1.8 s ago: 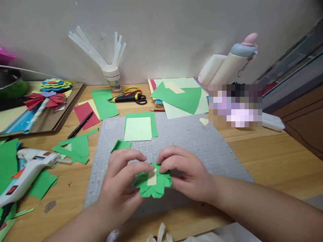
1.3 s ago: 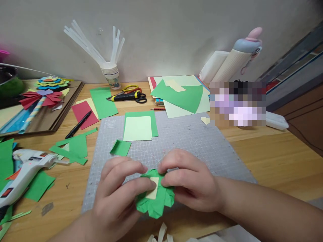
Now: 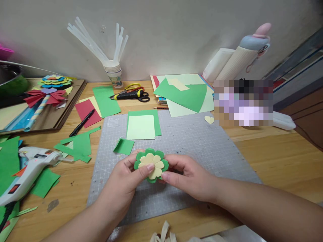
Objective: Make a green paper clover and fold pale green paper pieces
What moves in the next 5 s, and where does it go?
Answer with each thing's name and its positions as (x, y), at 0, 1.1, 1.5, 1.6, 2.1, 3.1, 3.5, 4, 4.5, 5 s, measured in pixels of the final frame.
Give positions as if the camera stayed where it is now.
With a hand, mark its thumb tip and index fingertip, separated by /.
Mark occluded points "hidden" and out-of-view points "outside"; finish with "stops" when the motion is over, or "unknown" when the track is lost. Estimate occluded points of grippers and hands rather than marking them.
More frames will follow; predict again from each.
green and cream paper flower: (151, 165) (156, 171) (155, 173) (157, 177) (158, 179) (194, 121) (192, 126) stops
green paper rectangle: (124, 147) (124, 147) (124, 147) (124, 147) (124, 147) (125, 147) (126, 146) (133, 151) (154, 183) (153, 181)
left hand: (156, 163)/(155, 162) (162, 170)/(159, 173) (153, 172)/(158, 176) (149, 176)/(160, 177) (147, 177)/(159, 176) (120, 145)/(115, 146) (126, 141)/(121, 140) (132, 144)/(127, 141) (150, 162)/(144, 168) (149, 162)/(141, 176)
right hand: (159, 176)/(162, 181) (168, 155)/(162, 153) (181, 171)/(177, 169) (182, 177)/(179, 177) (179, 172)/(176, 178) (201, 113)/(201, 117) (200, 115)/(199, 114) (160, 142)/(156, 142) (143, 171)/(152, 170) (147, 176)/(155, 175)

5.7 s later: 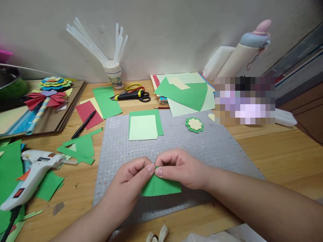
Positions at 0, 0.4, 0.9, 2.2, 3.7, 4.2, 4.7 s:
green paper rectangle: (160, 184) (155, 166) (154, 159) (150, 164) (155, 162) stops
left hand: (155, 164)/(146, 182) (147, 155)/(143, 172) (142, 153)/(137, 173) (147, 153)/(145, 161) (156, 164)/(151, 161) (154, 161)/(151, 167) (154, 159)/(151, 166)
right hand: (152, 176)/(163, 178) (155, 157)/(162, 163) (158, 146)/(163, 157) (159, 148)/(171, 165) (155, 162)/(155, 174) (154, 161)/(157, 168) (150, 165)/(156, 165)

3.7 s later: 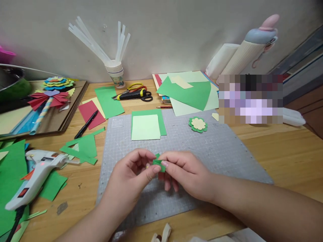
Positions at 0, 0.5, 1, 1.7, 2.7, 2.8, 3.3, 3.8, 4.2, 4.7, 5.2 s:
green paper rectangle: (159, 163) (156, 164) (157, 163) (157, 163) (156, 164) (155, 165) (157, 164) (155, 161) (157, 163) (159, 167) (158, 170)
left hand: (160, 165)/(155, 161) (158, 162)/(155, 168) (158, 159)/(155, 167) (156, 159)/(154, 170) (157, 166)/(152, 173) (154, 164)/(151, 171) (156, 162)/(152, 170) (153, 165)/(152, 173) (157, 160)/(151, 168) (159, 164)/(157, 174) (160, 167)/(155, 183)
right hand: (159, 163)/(158, 175) (158, 162)/(161, 169) (155, 166)/(160, 166) (155, 167)/(161, 167) (156, 165)/(162, 171) (155, 165)/(162, 170) (158, 166)/(169, 171) (157, 162)/(160, 169) (158, 157)/(161, 164) (158, 162)/(163, 170) (160, 173)/(164, 179)

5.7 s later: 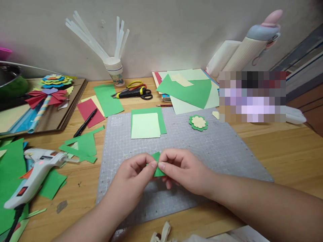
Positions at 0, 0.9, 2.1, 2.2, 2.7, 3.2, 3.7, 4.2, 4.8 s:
green paper rectangle: (158, 165) (155, 162) (153, 167) (153, 168) (156, 165) (159, 165) (155, 164) (156, 164) (157, 155)
left hand: (158, 161)/(156, 175) (153, 154)/(150, 159) (145, 155)/(150, 156) (146, 156)/(150, 158) (152, 154)/(153, 159) (156, 161)/(164, 162) (152, 163)/(147, 157) (148, 159)/(150, 162) (149, 153)/(145, 167)
right hand: (157, 164)/(163, 172) (159, 152)/(167, 160) (158, 160)/(146, 157) (158, 161)/(145, 158) (163, 154)/(156, 149) (165, 159)/(164, 165) (171, 133)/(173, 135) (161, 160)/(158, 156) (160, 148)/(170, 155)

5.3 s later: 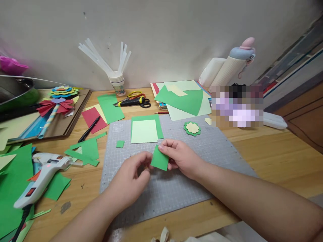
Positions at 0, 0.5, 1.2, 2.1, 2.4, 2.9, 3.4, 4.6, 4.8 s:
green paper rectangle: (160, 159) (154, 154) (152, 158) (120, 139) (113, 135) (114, 132) stops
pale green paper square: (144, 131) (144, 131) (144, 131) (144, 131) (144, 131) (146, 133) (144, 131) (137, 138) (144, 148)
pale green paper sheets: hidden hidden hidden hidden hidden hidden hidden (159, 149) (164, 129)
left hand: (149, 168)/(155, 164) (150, 158)/(149, 161) (151, 159)/(147, 162) unknown
right hand: (156, 147)/(162, 154) (155, 152)/(153, 156) (154, 156)/(152, 160) (158, 148)/(155, 149) (159, 148)/(155, 151) (163, 147)/(156, 140) (164, 147)/(156, 139) (163, 138)/(159, 140) (166, 128)/(161, 124)

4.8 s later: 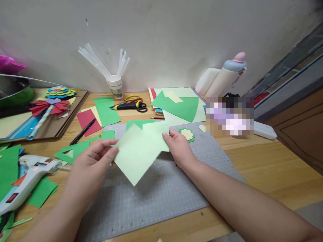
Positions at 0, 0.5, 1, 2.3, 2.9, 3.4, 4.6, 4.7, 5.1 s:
pale green paper square: (136, 154) (142, 155) (143, 161) (139, 161) stops
pale green paper sheets: (158, 135) (149, 137) stops
left hand: (119, 147)/(119, 144) (121, 151)/(120, 143) (124, 160)/(134, 155) (140, 160)/(136, 163) (141, 162)/(137, 169) (141, 160)/(139, 166) stops
right hand: (161, 134)/(156, 130) (166, 138)/(158, 131) (152, 155)/(146, 151) (145, 162)/(143, 161) (143, 166)/(144, 165) (143, 163)/(142, 164) stops

